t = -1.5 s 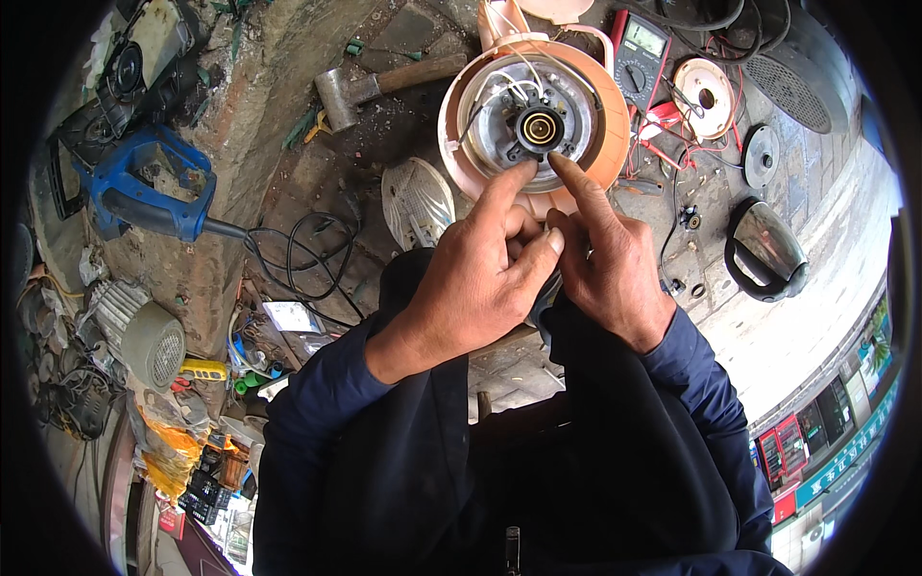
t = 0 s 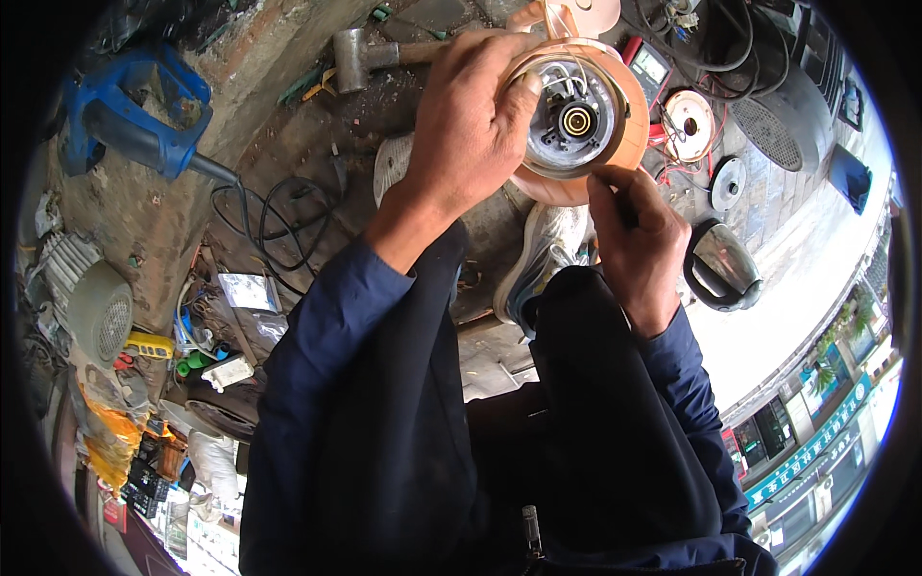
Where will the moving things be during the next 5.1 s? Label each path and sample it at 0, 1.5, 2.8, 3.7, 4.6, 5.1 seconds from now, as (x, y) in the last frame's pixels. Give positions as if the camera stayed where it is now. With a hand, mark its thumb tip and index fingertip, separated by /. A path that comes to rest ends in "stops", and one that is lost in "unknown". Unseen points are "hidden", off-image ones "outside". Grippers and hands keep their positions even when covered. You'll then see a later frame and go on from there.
peach electric kettle with open base: (568, 121) (584, 108) (591, 104) (586, 110) stops
left hand: (533, 72)/(534, 37) (583, 94)/(580, 30) (592, 97)/(586, 32) (580, 90)/(572, 22) stops
right hand: (592, 189)/(599, 178) (581, 147)/(599, 150) (585, 146)/(599, 150) (582, 146)/(597, 148) (592, 151)/(606, 147) (594, 152)/(599, 152)

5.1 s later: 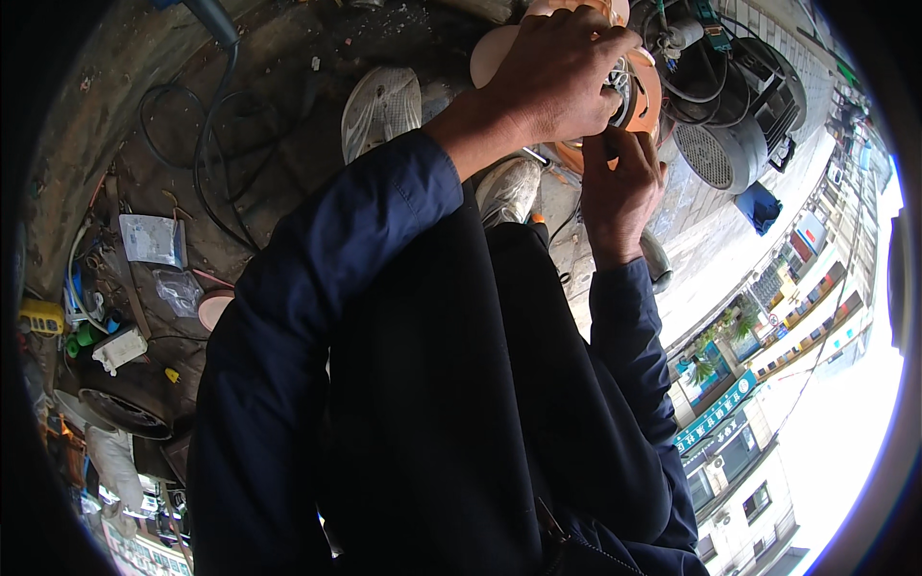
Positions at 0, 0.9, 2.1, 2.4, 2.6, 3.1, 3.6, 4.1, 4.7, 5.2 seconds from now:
right hand: (591, 134)/(596, 135) (582, 131)/(594, 137) (589, 133)/(596, 132) (589, 132)/(597, 130) (588, 135)/(597, 131) (590, 135)/(595, 132) (588, 132)/(595, 135) (589, 135)/(597, 134) (599, 147)/(600, 133) (597, 151)/(597, 137)

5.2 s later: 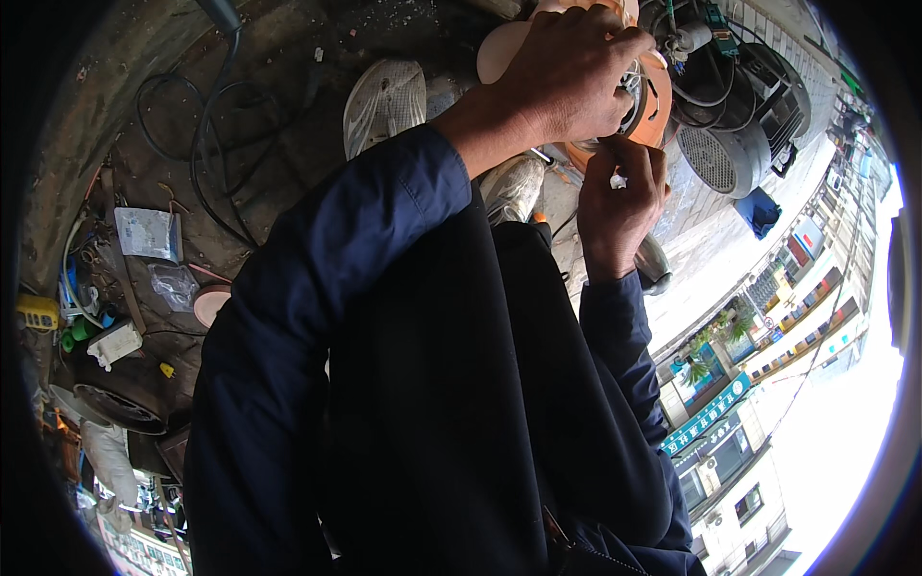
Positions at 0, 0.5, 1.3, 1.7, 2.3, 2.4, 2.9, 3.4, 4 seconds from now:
right hand: (604, 152)/(605, 138) (600, 149)/(602, 135) (596, 136)/(604, 134) (593, 133)/(604, 136) (591, 136)/(601, 136) stops

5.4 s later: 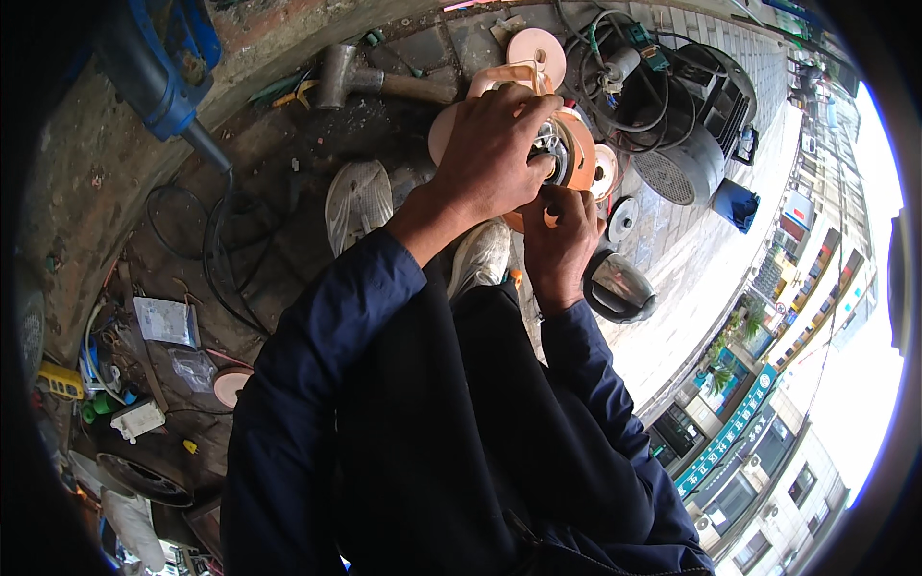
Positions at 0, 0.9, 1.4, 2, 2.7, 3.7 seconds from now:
right hand: (530, 196)/(541, 199) (528, 196)/(540, 197) (540, 208)/(546, 202) (534, 196)/(540, 195) (550, 202)/(558, 203) (481, 303)/(500, 286)

